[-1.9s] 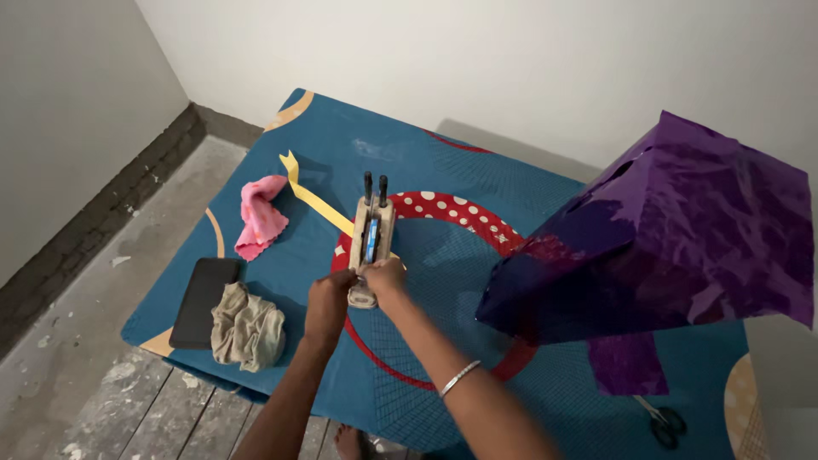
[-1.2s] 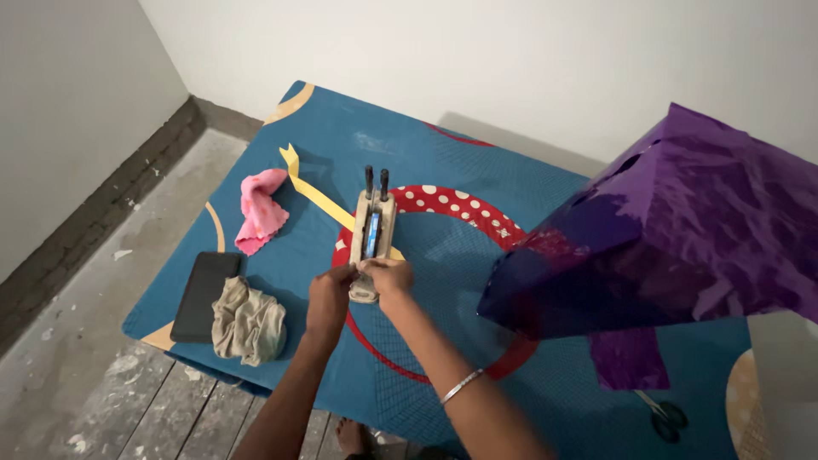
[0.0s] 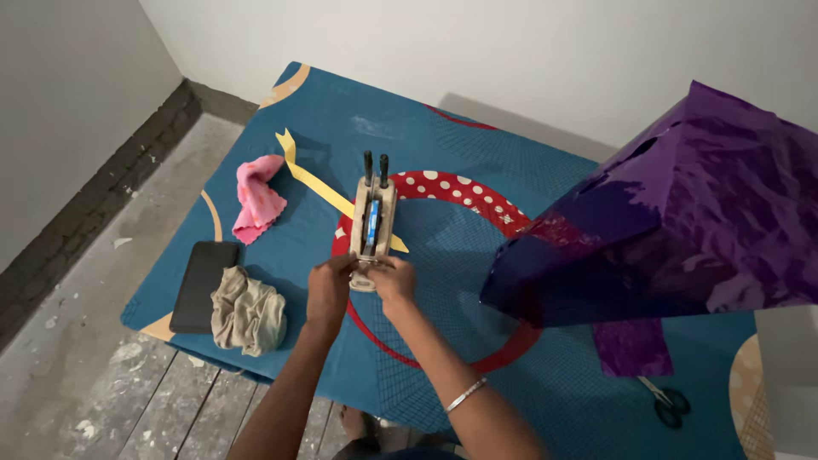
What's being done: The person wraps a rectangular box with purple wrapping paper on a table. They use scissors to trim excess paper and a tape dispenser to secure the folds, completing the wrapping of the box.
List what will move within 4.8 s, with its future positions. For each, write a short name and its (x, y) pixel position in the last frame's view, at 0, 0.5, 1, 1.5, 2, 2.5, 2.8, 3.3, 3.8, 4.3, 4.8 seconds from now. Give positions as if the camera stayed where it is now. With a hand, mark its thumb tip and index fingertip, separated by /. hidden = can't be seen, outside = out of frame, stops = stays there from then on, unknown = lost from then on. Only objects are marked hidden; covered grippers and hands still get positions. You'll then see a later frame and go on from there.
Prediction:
small piece of clear tape: hidden hidden hidden hidden hidden hidden hidden hidden (357, 288) (362, 293) (373, 283)
left hand: (347, 265)/(353, 255) (347, 264)/(352, 254) (348, 266)/(352, 253) (353, 264)/(352, 252) (352, 265)/(352, 254) (348, 264)/(351, 252) (351, 262)/(351, 251) (351, 264)/(351, 255) (354, 294)/(343, 284) (357, 292)/(362, 288) (369, 290)/(367, 281)
right hand: (360, 267)/(371, 259) (356, 270)/(368, 259) (357, 271)/(369, 258) (358, 268)/(370, 260) (359, 270)/(374, 260) (358, 267)/(375, 258) (357, 267)/(373, 259) (355, 273)/(372, 264) (363, 285)/(366, 278) (364, 280)/(362, 274) (376, 282)/(373, 277)

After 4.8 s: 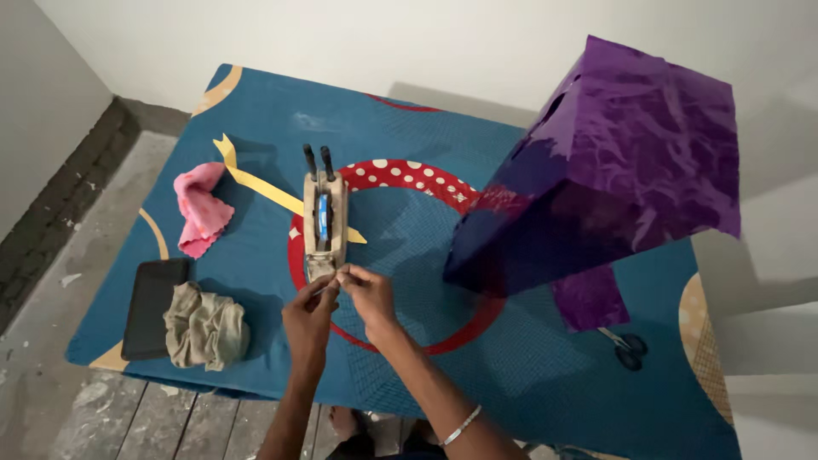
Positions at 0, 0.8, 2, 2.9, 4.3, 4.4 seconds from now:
small piece of clear tape: (337, 277) (359, 279) (417, 263) (513, 275) (722, 243) (724, 243)
left hand: (333, 285)/(331, 276) (356, 285)/(356, 273) (412, 268)/(418, 256) (491, 276)/(498, 264) (706, 215)/(711, 197) (703, 215)/(708, 197)
right hand: (341, 276)/(337, 271) (359, 277)/(356, 273) (422, 259)/(423, 250) (536, 277)/(556, 270) (722, 262)/(736, 250) (723, 259)/(737, 247)

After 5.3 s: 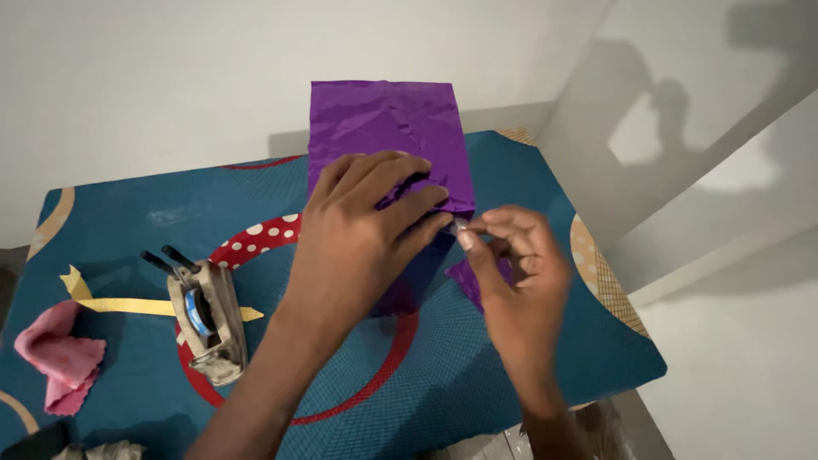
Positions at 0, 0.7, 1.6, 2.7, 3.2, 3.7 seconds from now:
right hand: (464, 237)/(482, 219) (460, 231)/(482, 214) (464, 233)/(481, 216) (475, 241)/(495, 209) (460, 222)/(468, 194) (457, 228)/(468, 195)

